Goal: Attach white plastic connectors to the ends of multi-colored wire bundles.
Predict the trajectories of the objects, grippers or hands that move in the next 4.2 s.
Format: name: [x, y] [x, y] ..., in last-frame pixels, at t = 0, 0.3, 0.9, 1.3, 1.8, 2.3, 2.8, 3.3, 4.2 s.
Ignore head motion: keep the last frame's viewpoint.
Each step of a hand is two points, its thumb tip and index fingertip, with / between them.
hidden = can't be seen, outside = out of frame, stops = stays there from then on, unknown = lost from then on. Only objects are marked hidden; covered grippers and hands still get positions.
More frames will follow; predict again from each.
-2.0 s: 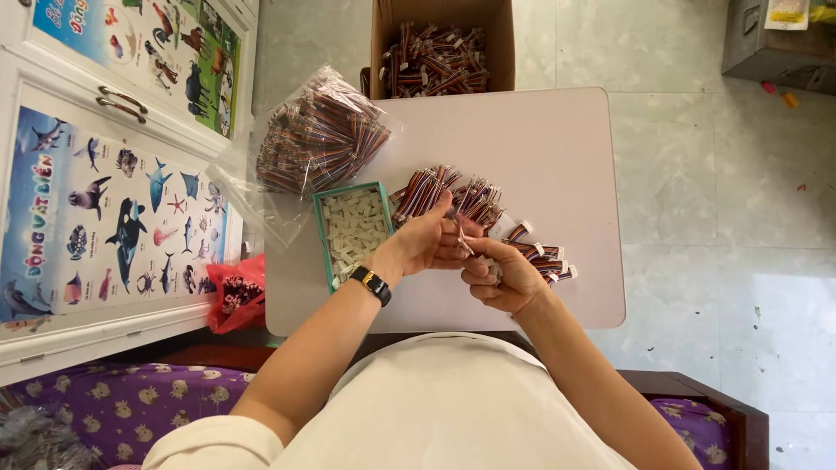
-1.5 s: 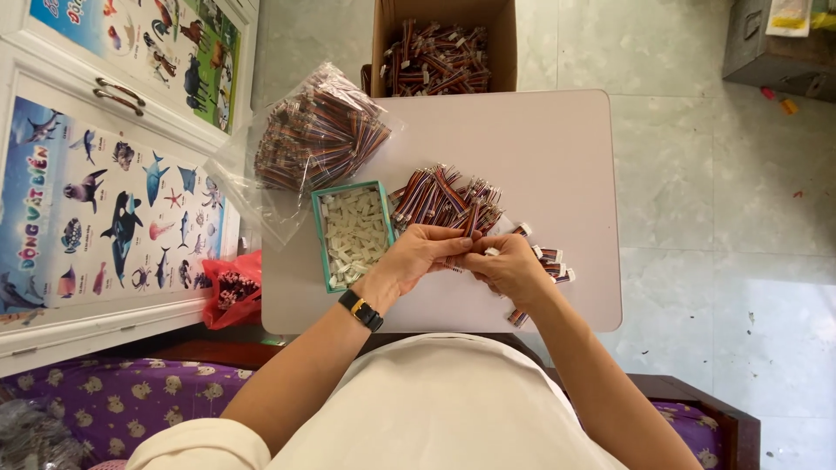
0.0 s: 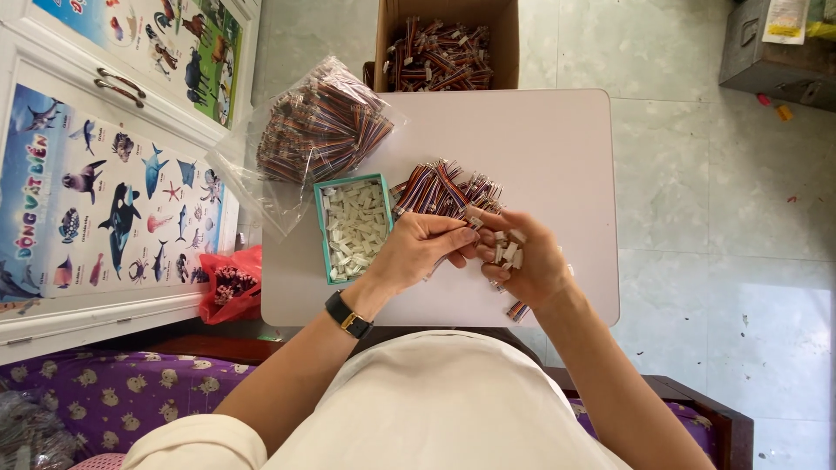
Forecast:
multi-colored wire bundle: [452, 248] [453, 251] [437, 257] [432, 260] [435, 256] [436, 251] [448, 236] [450, 234] hidden
white plastic connector: [475, 222] [480, 235] [480, 243] [481, 246] [482, 243] [477, 241] [478, 231] [473, 230] hidden
handful of white plastic connectors: [509, 249] [508, 259] [520, 260] [523, 260] [525, 261] hidden hidden hidden hidden
left hand: [470, 234]/[477, 234] [475, 252]/[480, 259] [466, 252]/[466, 261] [466, 256]/[466, 265] [470, 253]/[471, 257] [473, 250]/[472, 249] [480, 245]/[481, 257] [469, 239]/[469, 253] [456, 235]/[458, 240]
right hand: [505, 202]/[472, 211] [484, 231]/[477, 219] [492, 245]/[484, 230] [495, 245]/[486, 225] [495, 245]/[487, 227] [485, 247]/[486, 232] [483, 240]/[486, 227] [477, 239]/[479, 228] [478, 203]/[486, 205]

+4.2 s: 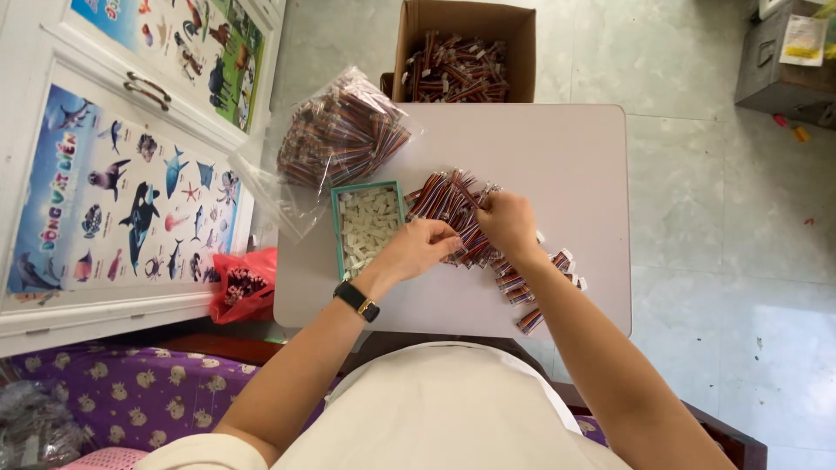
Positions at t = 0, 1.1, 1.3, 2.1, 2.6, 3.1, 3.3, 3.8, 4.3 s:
multi-colored wire bundle: [468, 196] [457, 253] [454, 257] [443, 257] [444, 260] [435, 255] [435, 254] stops
handful of white plastic connectors: hidden [497, 245] [495, 247] [502, 260] [505, 259] [515, 260] stops
left hand: [456, 242]/[458, 247] [476, 231]/[486, 231] [478, 233]/[487, 236] [470, 243]/[475, 250] [478, 251]/[480, 259] [469, 249]/[470, 256] [468, 249]/[469, 255] [468, 247]/[468, 253] [471, 254]/[468, 251]
right hand: [479, 211]/[486, 214] [491, 215]/[480, 218] [485, 207]/[479, 211] [482, 239]/[473, 227] [482, 231]/[469, 229] [491, 240]/[482, 226] [494, 239]/[485, 225] [490, 239]/[483, 225] [486, 242]/[483, 231]

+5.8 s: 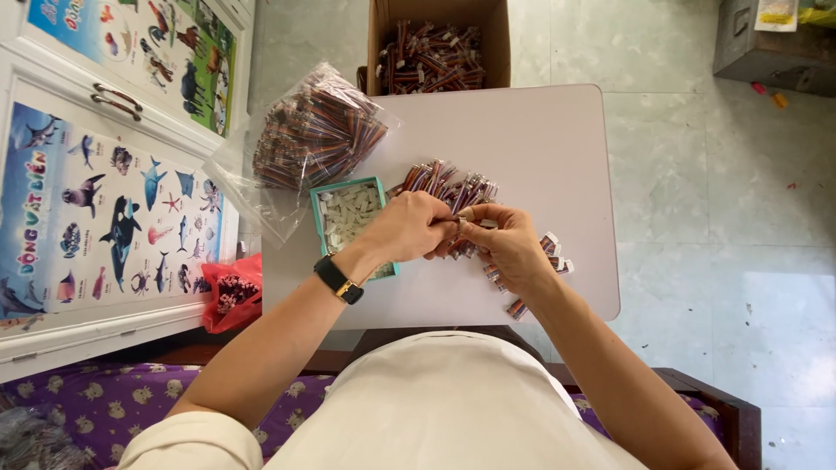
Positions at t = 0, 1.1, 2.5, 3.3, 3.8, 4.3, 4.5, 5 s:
multi-colored wire bundle: [438, 221] [509, 243] hidden hidden hidden hidden hidden hidden
white plastic connector: [461, 222] [522, 221] hidden hidden hidden hidden hidden hidden
left hand: [453, 229]/[449, 246] [443, 241]/[438, 245] [469, 223]/[475, 224] [464, 229]/[471, 231] [463, 236]/[470, 238] [467, 236]/[472, 241] [462, 227]/[466, 230] [456, 225]/[461, 225]
right hand: [460, 228]/[461, 218] [531, 224]/[531, 227] [479, 201]/[469, 201] [480, 204]/[472, 211] [471, 217]/[469, 216] [466, 211]/[463, 214] [467, 206]/[463, 211] [487, 217]/[463, 191]

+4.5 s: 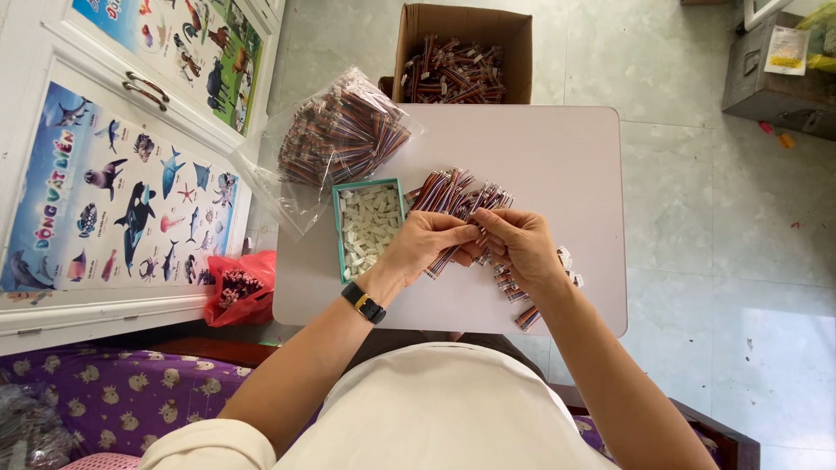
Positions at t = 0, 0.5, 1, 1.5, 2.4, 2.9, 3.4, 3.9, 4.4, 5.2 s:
multi-colored wire bundle: [451, 249] [445, 247] [446, 260] [448, 264] [435, 257] [441, 254] stops
handful of white plastic connectors: hidden [508, 245] [508, 247] [511, 274] [526, 262] [522, 264] [524, 262] [526, 263] hidden hidden
left hand: [473, 231]/[476, 235] [467, 228]/[472, 229] [473, 249]/[477, 248] [478, 257]/[483, 254] [468, 257]/[468, 257] [474, 253]/[472, 254] [476, 252]/[478, 251] [479, 251]/[479, 253] [477, 254]/[479, 251] [479, 255]/[476, 258]
right hand: [480, 211]/[476, 215] [498, 223]/[476, 197] [493, 232]/[481, 220] [486, 252]/[475, 249] [500, 241]/[491, 231] [494, 243]/[487, 231] [498, 240]/[492, 229] [499, 240]/[492, 228] [497, 242]/[492, 233] [490, 248]/[491, 239]

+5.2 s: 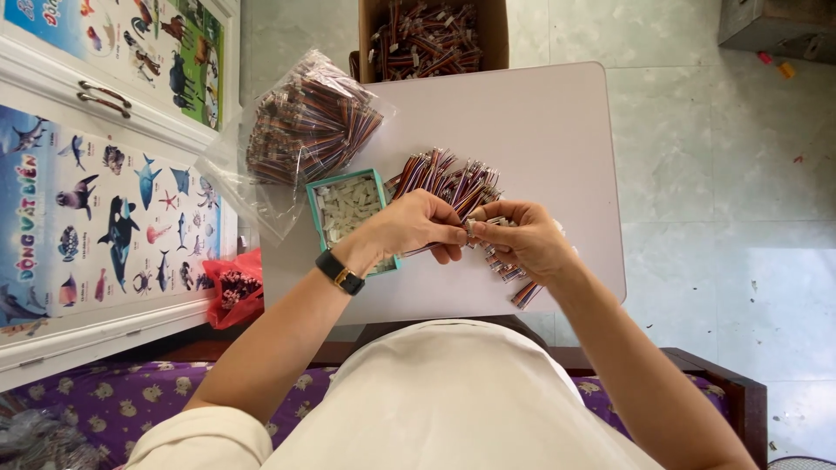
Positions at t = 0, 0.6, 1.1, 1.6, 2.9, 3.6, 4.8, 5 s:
multi-colored wire bundle: [431, 240] [443, 221] [529, 236] hidden hidden hidden hidden hidden
multi-colored wire bundle: hidden hidden hidden [473, 229] [474, 229] [457, 235] [444, 245] [443, 247]
white plastic connector: [469, 226] [468, 220] [549, 221] hidden hidden hidden hidden hidden
left hand: [466, 239]/[463, 242] [466, 231]/[460, 246] [461, 244]/[445, 222] [460, 237]/[441, 242] [490, 227]/[497, 224] [483, 205]/[491, 207] [471, 233]/[476, 242] [471, 236]/[475, 246]
right hand: [477, 230]/[477, 220] [469, 228]/[472, 219] [551, 221]/[550, 216] [485, 243]/[481, 245] [489, 178]/[486, 186] [500, 196]/[489, 199] [482, 219]/[474, 215] [478, 220]/[468, 218]

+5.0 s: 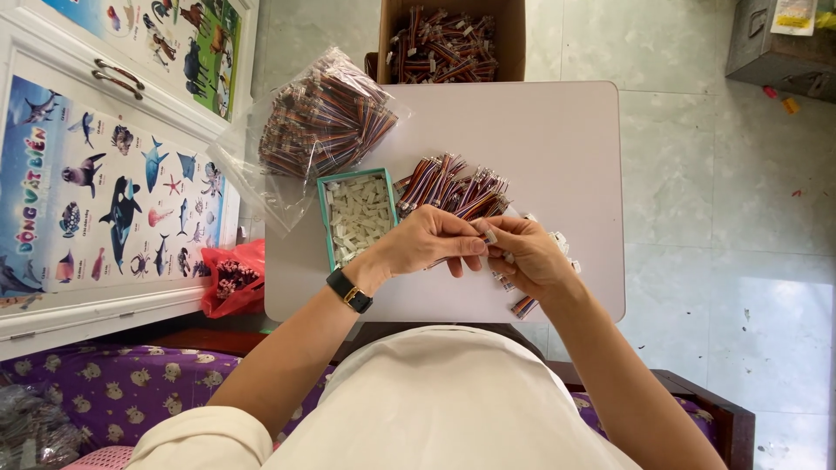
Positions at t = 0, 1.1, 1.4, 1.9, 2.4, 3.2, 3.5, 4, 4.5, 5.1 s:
multi-colored wire bundle: [452, 253] [441, 251] [437, 250] [438, 250] [456, 233] [459, 229] [477, 224] [476, 225] [523, 250] hidden
white plastic connector: [489, 236] [484, 242] [481, 243] [481, 244] [482, 233] [482, 232] [499, 222] [495, 224] [552, 245] hidden
left hand: [481, 244]/[483, 254] [473, 253]/[471, 253] [472, 252]/[471, 254] [471, 256]/[468, 254] [483, 246]/[476, 252] [475, 242]/[471, 255] [474, 228]/[473, 226] [479, 231]/[477, 233] [467, 246]/[461, 236] [478, 236]/[479, 230]
right hand: [487, 228]/[477, 226] [495, 246]/[491, 227] [492, 250]/[490, 232] [492, 250]/[489, 233] [488, 244]/[488, 232] [486, 242]/[489, 229] [498, 229]/[499, 219] [498, 228]/[498, 220] [555, 241]/[558, 238] [476, 243]/[469, 244]

